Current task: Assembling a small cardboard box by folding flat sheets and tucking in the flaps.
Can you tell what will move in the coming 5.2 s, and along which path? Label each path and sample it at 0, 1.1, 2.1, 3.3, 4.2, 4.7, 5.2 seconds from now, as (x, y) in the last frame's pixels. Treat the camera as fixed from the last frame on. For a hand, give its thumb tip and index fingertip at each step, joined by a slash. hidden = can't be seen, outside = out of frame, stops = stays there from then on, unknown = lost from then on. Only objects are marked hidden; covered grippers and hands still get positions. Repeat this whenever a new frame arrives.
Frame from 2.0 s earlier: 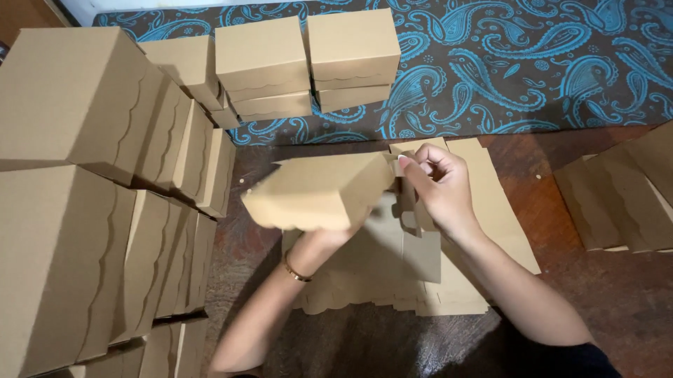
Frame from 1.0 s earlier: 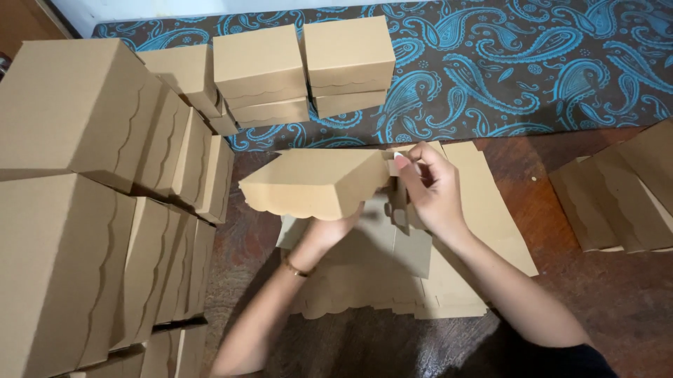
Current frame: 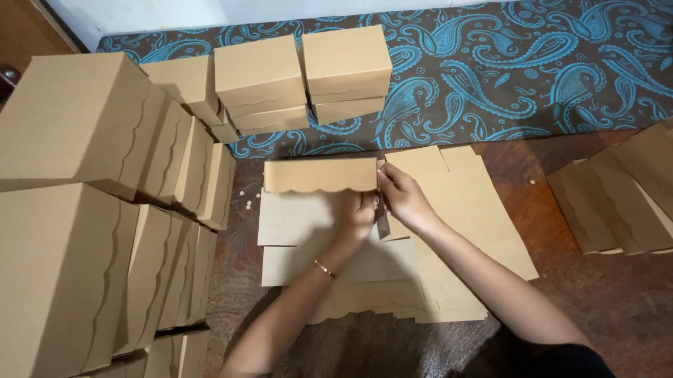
small brown cardboard box: (324, 210) (396, 153) (405, 174) (421, 193) (426, 167) (432, 167) (435, 167)
left hand: (376, 187)/(378, 197) (322, 154)/(294, 122) (361, 174)/(349, 143) (377, 205)/(390, 148) (364, 171)/(357, 181) (370, 178)/(362, 186) (374, 177)/(360, 187)
right hand: (381, 176)/(375, 186) (412, 146)/(419, 139) (421, 156)/(424, 152) (448, 155)/(440, 168) (406, 184)/(416, 182) (375, 174)/(387, 171) (380, 190)/(385, 176)

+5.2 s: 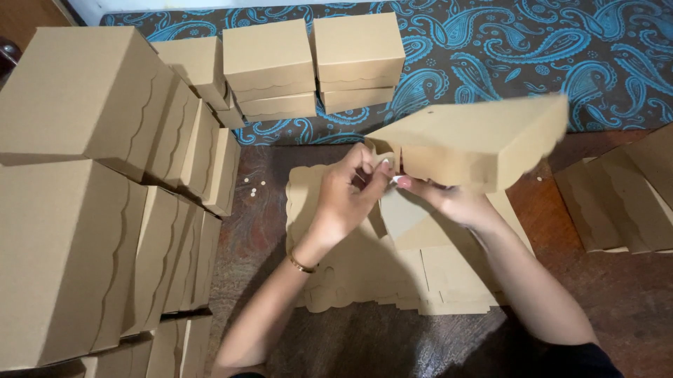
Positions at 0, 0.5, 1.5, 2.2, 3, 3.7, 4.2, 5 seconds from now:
small brown cardboard box: (447, 158) (447, 167) (447, 163) (443, 164) (442, 162) (438, 160) (395, 162) (377, 136)
left hand: (384, 165)/(369, 175) (382, 168)/(378, 177) (381, 163)/(378, 171) (346, 151)/(344, 169) (379, 171)/(372, 171) (381, 167)/(370, 153) (352, 151)/(324, 115) (420, 189)/(414, 178)
right hand: (389, 179)/(394, 165) (402, 166)/(392, 164) (393, 165)/(389, 165) (392, 164)/(393, 166) (389, 165)/(392, 169) (382, 183)/(386, 161) (447, 137)/(454, 128) (426, 142)/(428, 158)

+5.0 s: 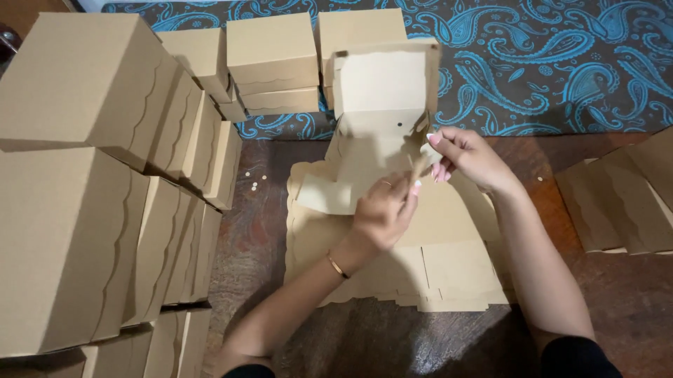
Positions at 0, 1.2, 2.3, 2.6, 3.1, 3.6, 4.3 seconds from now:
small brown cardboard box: (381, 131) (338, 150) (341, 146) (344, 139) (339, 142) (340, 139) (340, 149)
left hand: (423, 185)/(417, 174) (376, 154)/(379, 172) (385, 155)/(382, 166) (382, 155)/(382, 167) (372, 151)/(379, 152) (384, 165)/(381, 161) (381, 168)/(381, 165)
right hand: (430, 138)/(431, 154) (396, 162)/(403, 173) (401, 155)/(408, 169) (400, 154)/(406, 167) (400, 151)/(405, 159) (400, 154)/(402, 163) (388, 165)/(391, 172)

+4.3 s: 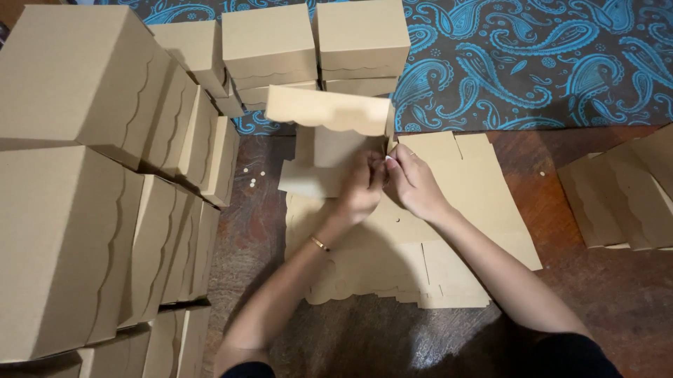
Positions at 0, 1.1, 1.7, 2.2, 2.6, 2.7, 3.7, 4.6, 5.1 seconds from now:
small brown cardboard box: (339, 145) (338, 157) (359, 131) (411, 113) (415, 119) (417, 121) (392, 128) (368, 127) (442, 129)
left hand: (381, 164)/(380, 161) (386, 178)/(381, 179) (384, 188)/(377, 177) (340, 140)/(357, 123) (405, 184)/(393, 169) (413, 194)/(398, 175) (383, 168)/(373, 148) (394, 166)/(370, 145) (389, 153)/(367, 163)
right hand: (388, 161)/(391, 169) (397, 172)/(402, 179) (403, 169)/(415, 178) (424, 177)/(425, 180) (418, 170)/(418, 171) (419, 171)/(419, 169) (425, 149)/(432, 154) (420, 147)/(418, 134) (419, 167)/(415, 161)

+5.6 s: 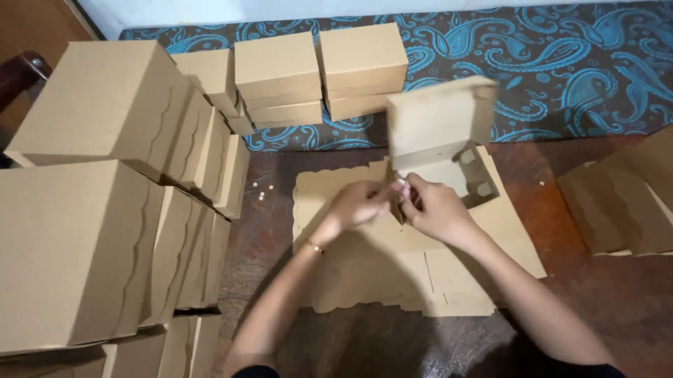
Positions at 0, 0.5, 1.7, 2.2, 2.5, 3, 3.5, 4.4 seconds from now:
left hand: (399, 183)/(391, 203) (392, 182)/(387, 203) (390, 188)/(380, 188) (392, 182)/(384, 187) (392, 180)/(384, 187) (390, 177)/(385, 184) (394, 183)/(389, 190) (395, 192)/(381, 194)
right hand: (404, 201)/(407, 196) (405, 187)/(405, 188) (406, 174)/(407, 185) (406, 172)/(406, 183) (405, 172)/(404, 182) (405, 172)/(405, 174) (405, 179)/(401, 180) (398, 190)/(395, 191)

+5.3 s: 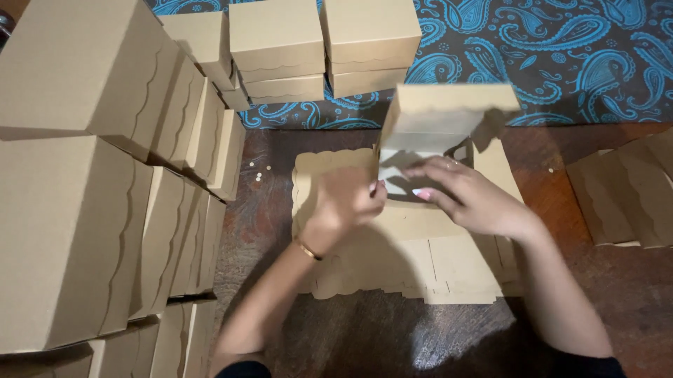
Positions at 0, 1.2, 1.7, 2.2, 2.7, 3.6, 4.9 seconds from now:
small brown cardboard box: (436, 145) (403, 183) (410, 169) (407, 166) (401, 172) stops
left hand: (383, 187)/(360, 200) (351, 138)/(345, 116) (352, 138)/(352, 113) (354, 154)/(365, 133) (347, 181)/(364, 158) (366, 204)/(368, 153) (361, 201)/(366, 148)
right hand: (418, 191)/(406, 174) (452, 149)/(466, 160) (471, 139)/(474, 141) (463, 166)/(447, 129) (451, 195)/(442, 158) (430, 215)/(441, 161) (428, 212)/(439, 160)

